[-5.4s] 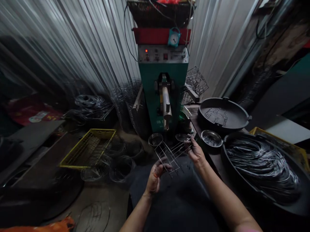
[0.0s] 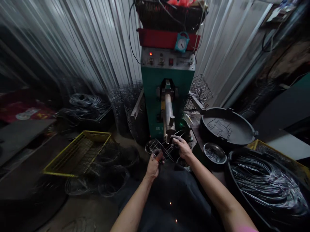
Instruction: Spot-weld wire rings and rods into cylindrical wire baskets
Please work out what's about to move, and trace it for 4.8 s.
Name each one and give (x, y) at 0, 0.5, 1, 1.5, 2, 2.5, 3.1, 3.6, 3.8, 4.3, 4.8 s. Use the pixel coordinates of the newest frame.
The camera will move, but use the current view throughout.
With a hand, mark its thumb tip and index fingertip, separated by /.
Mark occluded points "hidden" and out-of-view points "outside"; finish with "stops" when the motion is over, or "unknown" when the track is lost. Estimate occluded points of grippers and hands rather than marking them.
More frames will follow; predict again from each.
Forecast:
wire basket frame: (165, 150) (159, 182) (155, 214) (166, 199) (161, 203) (162, 203) (164, 198) (169, 185) stops
left hand: (163, 152)/(160, 151) (135, 187)/(137, 185) (122, 185)/(128, 175) (153, 160)/(155, 154) (156, 160)/(159, 155) (155, 159)/(158, 154) (158, 157)/(162, 152) (160, 149)/(164, 146) (161, 147)/(164, 145) stops
right hand: (173, 139)/(172, 137) (192, 168)/(192, 155) (168, 178)/(170, 175) (171, 171)/(171, 168) (173, 162)/(170, 158) (173, 160)/(171, 160) (174, 157)/(169, 154) (176, 148)/(172, 146) stops

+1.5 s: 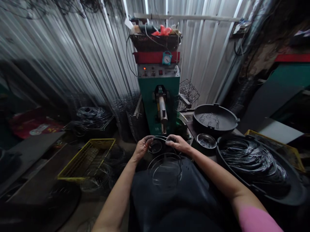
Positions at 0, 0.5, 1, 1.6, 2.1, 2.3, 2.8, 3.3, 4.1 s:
wire basket frame: (165, 164) (162, 173) (163, 175) (165, 172) (168, 164) (168, 162) (168, 162) stops
left hand: (153, 140)/(155, 137) (155, 143)/(158, 141) (155, 144)/(157, 142) (158, 143)/(160, 140) (159, 138)/(162, 136) (159, 137)/(162, 136) stops
right hand: (165, 143)/(166, 144) (168, 144)/(167, 143) (169, 144)/(168, 145) (170, 143)/(167, 141) (171, 137)/(168, 136) (171, 135)/(168, 135) (171, 135)/(168, 136) (171, 136)/(168, 136) (171, 134)/(171, 137)

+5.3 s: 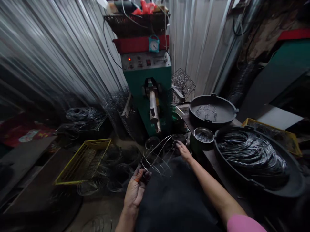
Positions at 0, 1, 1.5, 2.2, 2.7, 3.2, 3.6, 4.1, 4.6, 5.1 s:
wire basket frame: (157, 158) hidden hidden (155, 161) (148, 166) (150, 156) (149, 152) (149, 147) stops
short wire rod: hidden hidden hidden (193, 146) (186, 164) (163, 143) (161, 140) (160, 136) (159, 133) (158, 133)
right hand: (176, 145)/(174, 143) (248, 162)/(245, 160) (200, 138)/(200, 137) (190, 144)/(190, 144) (188, 163)/(187, 165) (163, 142)/(164, 147) (163, 139)/(164, 144) (162, 136)/(163, 140) (161, 133)/(161, 136) (160, 132)/(161, 135)

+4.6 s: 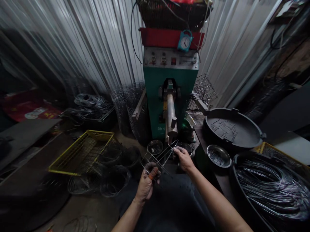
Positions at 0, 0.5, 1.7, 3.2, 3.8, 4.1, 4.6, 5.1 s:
wire basket frame: (157, 161) (158, 165) (165, 167) (160, 184) (161, 185) (160, 182) (154, 179) (155, 179)
short wire rod: hidden hidden hidden hidden hidden hidden (183, 165) (172, 161)
left hand: (158, 168)/(154, 165) (159, 166)/(155, 163) (157, 168)/(154, 165) (154, 190)/(152, 180) (158, 197)/(152, 180) (158, 196)/(153, 179) (154, 190)/(153, 185) (156, 189)/(156, 185)
right hand: (174, 148)/(173, 152) (173, 146)/(173, 150) (178, 190)/(175, 178) (240, 171)/(238, 168) (215, 158)/(212, 156) (216, 157)/(214, 157) (187, 164)/(186, 166) (173, 161)/(174, 167)

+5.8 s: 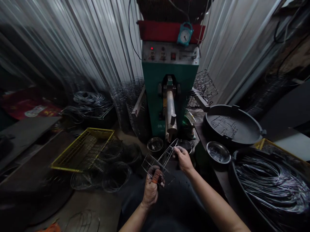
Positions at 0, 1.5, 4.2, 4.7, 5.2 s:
wire basket frame: (116, 177) (116, 177) (116, 177) (115, 176) (114, 168)
left hand: (158, 171)/(158, 169) (157, 162)/(155, 160) outside (127, 179)/(126, 178) (96, 172)/(99, 167)
right hand: (175, 147)/(173, 152) (167, 168)/(163, 166) (172, 172)/(171, 163) unknown

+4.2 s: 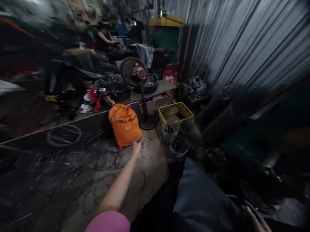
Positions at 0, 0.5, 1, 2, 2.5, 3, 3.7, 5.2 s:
wire basket frame: (179, 146) (179, 146) (191, 143) (253, 225) (237, 218) (236, 210) (251, 203) (239, 175)
large wire ring: hidden hidden hidden hidden hidden hidden outside (265, 207)
left hand: (143, 138)/(143, 139) (186, 157)/(184, 155) (187, 136)/(188, 134) outside/(263, 225) outside/(248, 209) (264, 225)/(251, 206) (265, 186)/(267, 199) (249, 186)/(244, 171)

